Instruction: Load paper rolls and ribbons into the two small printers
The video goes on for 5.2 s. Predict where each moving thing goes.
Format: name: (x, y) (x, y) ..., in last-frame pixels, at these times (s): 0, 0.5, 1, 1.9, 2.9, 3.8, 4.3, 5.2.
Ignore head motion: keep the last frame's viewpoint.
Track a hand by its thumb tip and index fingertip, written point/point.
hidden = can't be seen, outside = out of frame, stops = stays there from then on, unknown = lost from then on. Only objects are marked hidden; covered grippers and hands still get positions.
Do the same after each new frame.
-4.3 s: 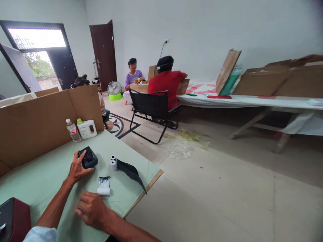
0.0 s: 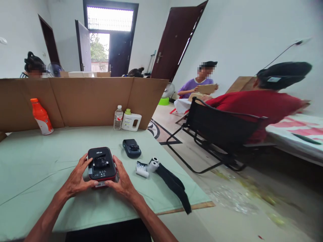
black roll with black trailing strip: hidden hidden hidden hidden hidden hidden (99, 167) (142, 138)
left hand: (95, 180)/(93, 158) (96, 170)/(98, 159) (92, 171)/(100, 165) (97, 183)/(89, 163) (92, 179)/(93, 173) (88, 162)/(92, 158) (92, 159)/(94, 149) (117, 151)/(116, 141)
right hand: (104, 182)/(112, 156) (102, 180)/(105, 159) (110, 169)/(104, 164) (109, 174)/(105, 163) (109, 176)/(102, 170) (109, 167)/(101, 166) (108, 164)/(99, 164) (152, 137)/(147, 141)

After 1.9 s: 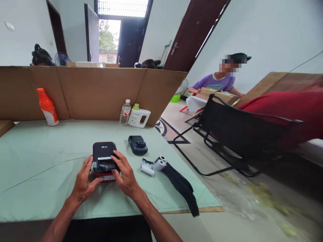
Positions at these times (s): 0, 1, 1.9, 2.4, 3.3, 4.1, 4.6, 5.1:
red and black printer: (104, 161) (104, 160) (103, 163) (103, 164) (104, 159) (104, 149) stops
white roll with black trailing strip: (159, 165) (159, 165) (159, 165) (159, 165) (159, 165) (159, 165) (159, 165) (163, 158)
black roll with black trailing strip: hidden hidden hidden (103, 161) (152, 135) (160, 149) (161, 153) (165, 153)
left hand: (100, 176)/(93, 157) (95, 172)/(97, 167) (92, 155)/(97, 151) (97, 152)/(98, 143) (124, 146)/(123, 136) (165, 146)/(165, 147) (162, 162)/(169, 154) (162, 159)/(173, 160)
right hand: (113, 168)/(110, 157) (114, 170)/(106, 164) (113, 162)/(105, 160) (112, 158)/(103, 158) (164, 134)/(157, 138) (192, 156)/(188, 158) (189, 173)/(180, 169) (196, 186)/(186, 172)

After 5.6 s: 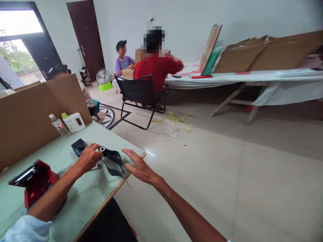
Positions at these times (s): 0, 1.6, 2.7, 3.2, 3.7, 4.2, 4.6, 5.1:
white roll with black trailing strip: (98, 153) (58, 220) outside outside outside outside outside outside
left hand: (99, 157)/(101, 159) (53, 233)/(50, 212) outside/(42, 233) outside/(48, 229) outside/(40, 236) outside outside outside

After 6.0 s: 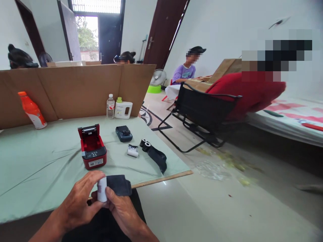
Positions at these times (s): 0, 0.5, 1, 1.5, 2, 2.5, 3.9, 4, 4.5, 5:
white roll with black trailing strip: (102, 189) (103, 190) (111, 163) (95, 147) (95, 151) (94, 150) (93, 152) hidden hidden hidden
left hand: (97, 194)/(106, 176) (99, 189)/(109, 182) (91, 162)/(90, 149) (82, 143)/(80, 135) (84, 144)/(82, 133) (83, 145)/(81, 136) (83, 156)/(88, 142) (84, 161)/(88, 145) (91, 163)/(89, 147) (86, 163)/(88, 150)
right hand: (107, 187)/(98, 186) (104, 185)/(101, 180) (112, 163)/(114, 161) (96, 148)/(94, 146) (101, 147)/(92, 151) (100, 145)/(92, 146) (101, 158)/(94, 155) (100, 159)/(94, 155) (100, 162)/(101, 142) (101, 162)/(100, 145)

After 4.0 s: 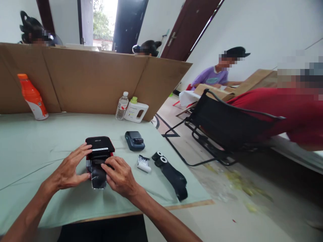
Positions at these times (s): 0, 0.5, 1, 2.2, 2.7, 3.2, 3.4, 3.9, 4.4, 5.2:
red and black printer: (100, 157) (99, 156) (99, 155) (99, 156) (62, 151) stops
left hand: (86, 170)/(94, 152) (94, 174)/(95, 154) (88, 171)/(93, 156) (95, 172)/(90, 150) (61, 166)/(52, 146) (61, 163)/(48, 146) (61, 165)/(44, 146) (96, 176)/(98, 164) (94, 171)/(92, 159) (93, 186)/(93, 169)
right hand: (107, 172)/(99, 166) (105, 173)/(110, 149) (106, 171)/(108, 152) (101, 175)/(106, 150) (64, 171)/(72, 145) unknown

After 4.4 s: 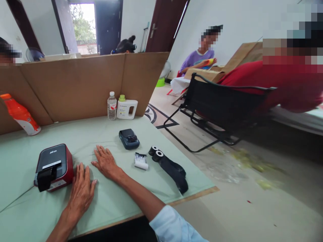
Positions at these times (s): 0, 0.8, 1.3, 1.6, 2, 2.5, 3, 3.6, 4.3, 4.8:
small dark blue printer: (129, 138) (129, 138) (129, 138) (129, 138) (130, 135) (131, 134) (113, 156) (104, 169) stops
left hand: (92, 180)/(89, 167) (91, 196)/(88, 178) (98, 188)/(98, 171) (118, 157)/(115, 140) (132, 146)/(126, 124) (131, 145)/(131, 123) (113, 170)/(113, 142) (103, 184)/(98, 154) (103, 185)/(95, 156) (101, 184)/(95, 160)
right hand: (92, 162)/(94, 150) (114, 185)/(113, 170) (128, 177)/(126, 166) (131, 173)/(129, 165) (128, 176)/(127, 166) (127, 176)/(127, 165) (130, 176)/(127, 166) (112, 170)/(108, 160) (110, 176)/(110, 161) (104, 182)/(109, 160)

